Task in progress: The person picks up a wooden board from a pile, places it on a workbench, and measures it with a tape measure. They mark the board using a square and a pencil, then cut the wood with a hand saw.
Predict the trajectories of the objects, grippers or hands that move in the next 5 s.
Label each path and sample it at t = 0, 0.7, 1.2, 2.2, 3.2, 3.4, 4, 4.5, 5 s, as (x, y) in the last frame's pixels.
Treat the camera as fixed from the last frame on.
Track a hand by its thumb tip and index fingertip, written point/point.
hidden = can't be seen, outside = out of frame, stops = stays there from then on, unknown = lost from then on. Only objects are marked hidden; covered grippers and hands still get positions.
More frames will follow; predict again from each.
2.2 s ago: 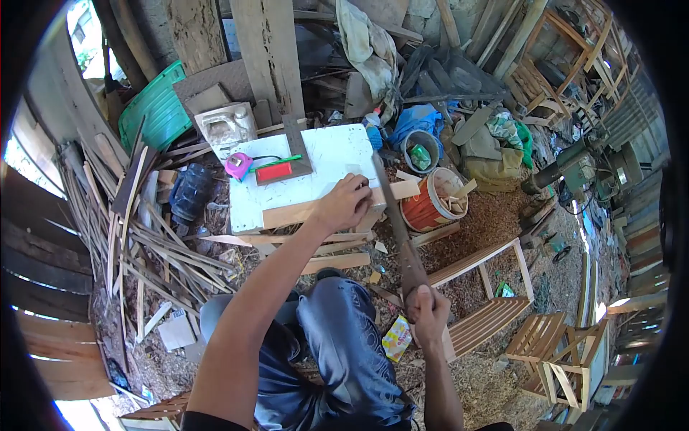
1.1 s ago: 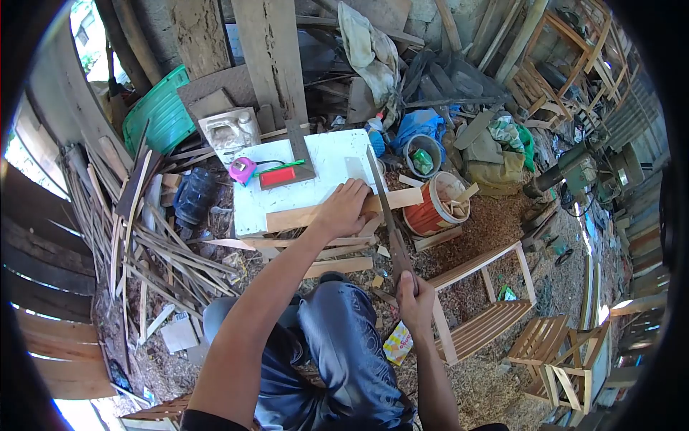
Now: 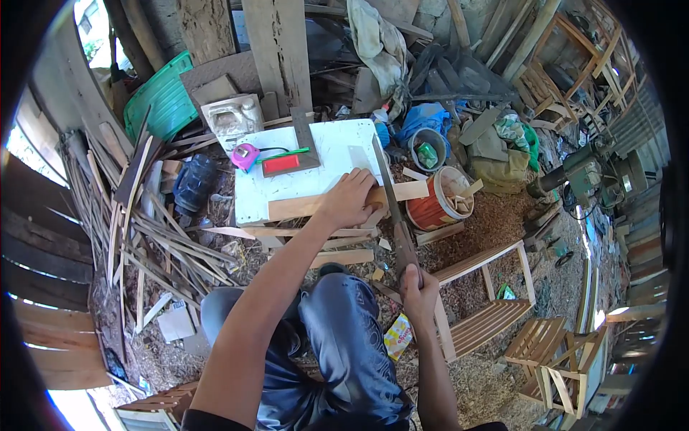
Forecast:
hand saw: (396, 217) (399, 235) (397, 224) (393, 196) (401, 243) (391, 195) (394, 207) (402, 242) (404, 245)
right hand: (410, 267)/(405, 288) (409, 289)/(407, 308) (407, 274)/(404, 295) (403, 235)/(402, 260) (410, 299)/(406, 317) (403, 236)/(403, 259) (403, 252)/(401, 271) (411, 296)/(409, 316) (414, 298)/(411, 317)

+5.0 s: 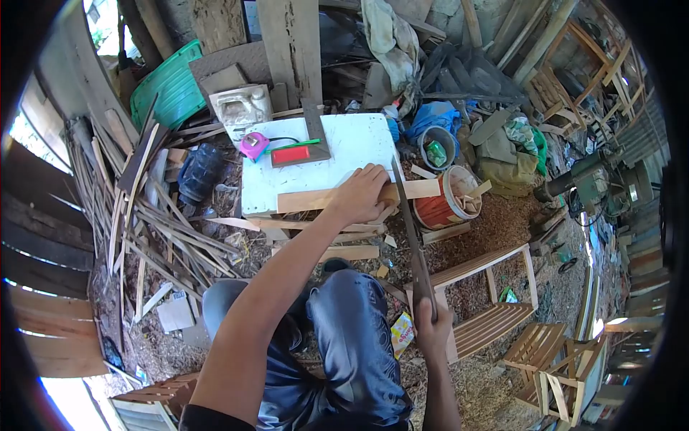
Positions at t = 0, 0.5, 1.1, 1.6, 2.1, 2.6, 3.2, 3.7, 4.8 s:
hand saw: (413, 242) (406, 196) (405, 191) (405, 202) (411, 236) (413, 240) (414, 239) (407, 212) (407, 202)
right hand: (421, 296)/(417, 316) (417, 241)/(413, 265) (414, 236)/(412, 260) (415, 248)/(412, 271) (419, 287)/(415, 308) (418, 292)/(415, 313) (421, 290)/(417, 312) (417, 255)/(415, 279) (420, 243)/(417, 267)

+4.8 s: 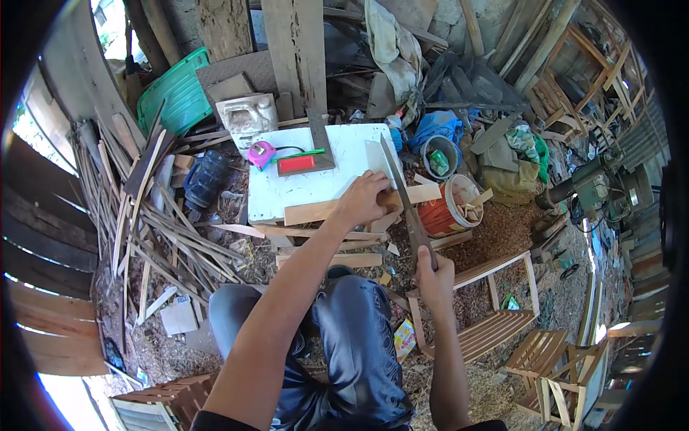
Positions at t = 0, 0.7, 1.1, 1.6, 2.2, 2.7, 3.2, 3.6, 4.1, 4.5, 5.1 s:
hand saw: (409, 210) (407, 204) (415, 232) (420, 258) (420, 257) (414, 234) (410, 210) (417, 239) (420, 262) (408, 200) (407, 198)
right hand: (421, 250)/(418, 274) (419, 245)/(418, 271) (425, 279)/(421, 302) (429, 310)/(424, 331) (431, 310)/(426, 331) (426, 281)/(422, 302) (423, 250)/(422, 276) (429, 289)/(425, 312) (434, 313)/(429, 335) (420, 236)/(419, 263) (418, 240)/(417, 265)

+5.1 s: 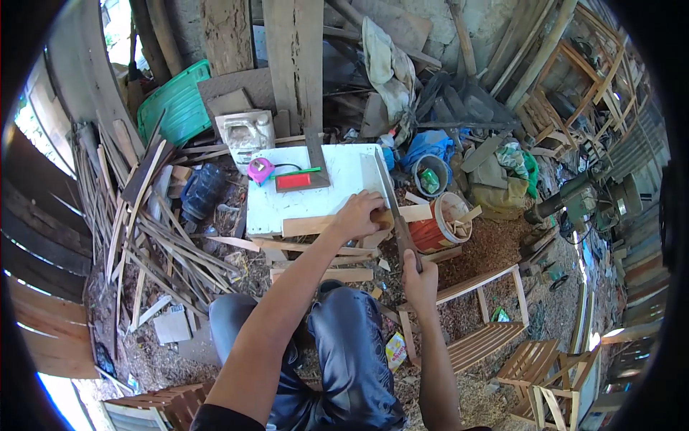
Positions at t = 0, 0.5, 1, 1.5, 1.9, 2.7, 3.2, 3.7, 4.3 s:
hand saw: (397, 215) (406, 250) (411, 279) (403, 240) (400, 231) (400, 224) (406, 252) (410, 258) (410, 244)
right hand: (408, 255)/(407, 278) (417, 293)/(413, 314) (420, 324)/(416, 344) (417, 280)/(414, 305) (411, 268)/(407, 292) (414, 257)/(412, 282) (418, 292)/(414, 316) (415, 305)/(412, 328) (422, 283)/(421, 309)

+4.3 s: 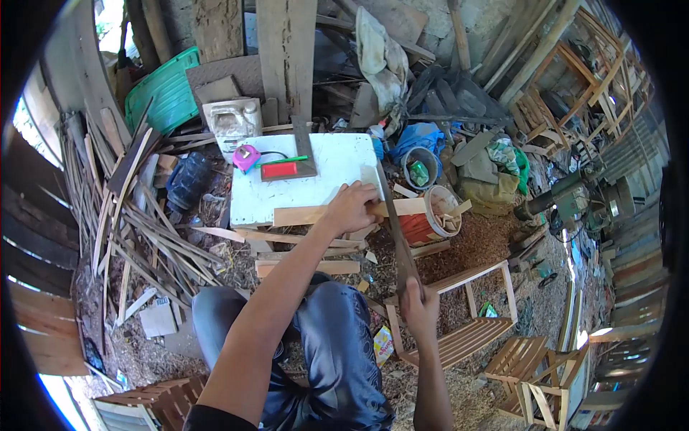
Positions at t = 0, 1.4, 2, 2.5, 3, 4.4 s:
hand saw: (398, 237) (397, 231) (394, 217) (394, 210) (404, 267) (404, 265)
right hand: (411, 278)/(410, 304) (406, 271)/(403, 297) (406, 255)/(401, 280) (407, 247)/(405, 272) (417, 314)/(413, 339) (416, 312)/(411, 334)

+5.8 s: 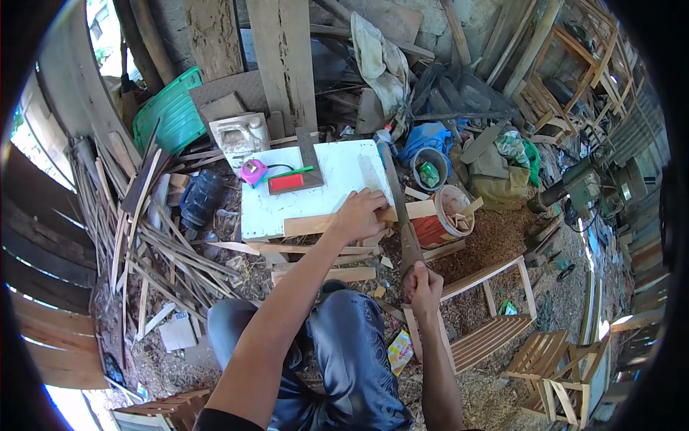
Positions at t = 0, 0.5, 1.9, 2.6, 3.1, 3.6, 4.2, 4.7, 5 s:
hand saw: (405, 221) (405, 235) (433, 263) (406, 228) (403, 216) (412, 260) (412, 264) (409, 249) (405, 223)
right hand: (418, 260)/(413, 284) (416, 278)/(411, 303) (448, 318)/(438, 340) (420, 268)/(417, 293) (417, 252)/(412, 276) (424, 306)/(418, 329) (422, 313)/(419, 335) (421, 298)/(416, 319) (416, 263)/(414, 288)

